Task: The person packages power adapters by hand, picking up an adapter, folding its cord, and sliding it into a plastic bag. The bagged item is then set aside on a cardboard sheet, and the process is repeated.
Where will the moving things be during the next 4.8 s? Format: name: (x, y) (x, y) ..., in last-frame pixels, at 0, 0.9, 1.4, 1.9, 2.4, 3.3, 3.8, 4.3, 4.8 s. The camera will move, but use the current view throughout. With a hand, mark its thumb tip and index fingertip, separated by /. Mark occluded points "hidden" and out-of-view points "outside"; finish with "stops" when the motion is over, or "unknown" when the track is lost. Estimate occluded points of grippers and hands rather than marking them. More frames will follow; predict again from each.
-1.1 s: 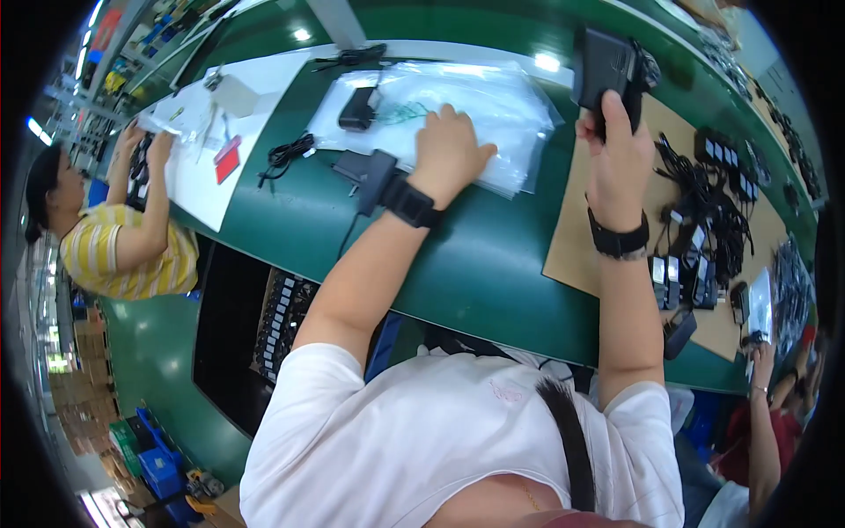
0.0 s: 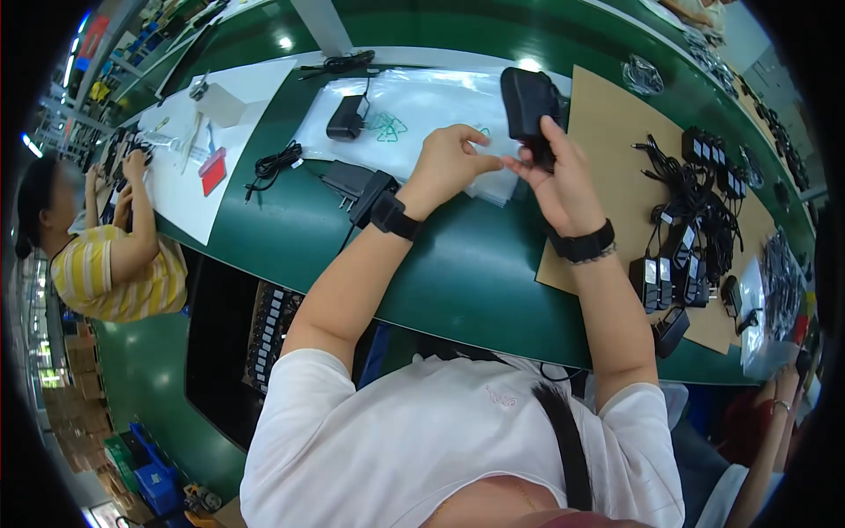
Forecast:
black power adapter with folded cord: (531, 106) (484, 136) (491, 101) (467, 134) (459, 120) (425, 115) (451, 123) (473, 158) (477, 159)
clear plastic bag: (478, 143) (466, 124) (496, 88) (477, 149) (469, 134) (470, 113) (499, 95) (474, 135) (482, 157)
left hand: (497, 163)/(481, 144) (496, 156)/(483, 158) (508, 164)/(499, 161) (427, 99)/(447, 111) (442, 127)/(439, 122) (437, 126)/(428, 103) (465, 136)/(453, 97) (435, 119)/(448, 116) (420, 116)/(415, 139)
right hand: (550, 118)/(530, 126) (487, 166)/(500, 151) (488, 122)/(515, 88) (455, 151)/(468, 114) (463, 139)/(471, 112) (526, 110)/(542, 89) (504, 106)/(476, 103) (495, 123)/(476, 127) (489, 137)/(464, 134)

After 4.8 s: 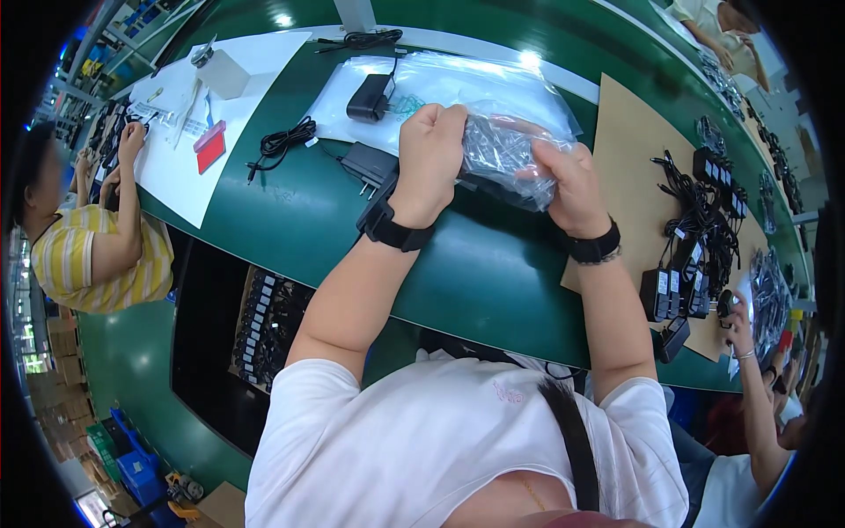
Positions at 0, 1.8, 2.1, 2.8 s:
black power adapter with folded cord: (499, 156) (590, 51) stops
clear plastic bag: (507, 154) (590, 49) stops
black power adapter with white label: (655, 294) (659, 290) (661, 315) (649, 298)
black power adapter with white label: (673, 293) hidden (683, 313) (680, 311)
left hand: (462, 107)/(455, 131) (583, 253)/(602, 209) (589, 318)/(603, 249) (590, 311)/(619, 254)
right hand: (540, 140)/(511, 133) (663, 299)/(679, 267) (671, 317)/(689, 289) (639, 324)/(660, 318)

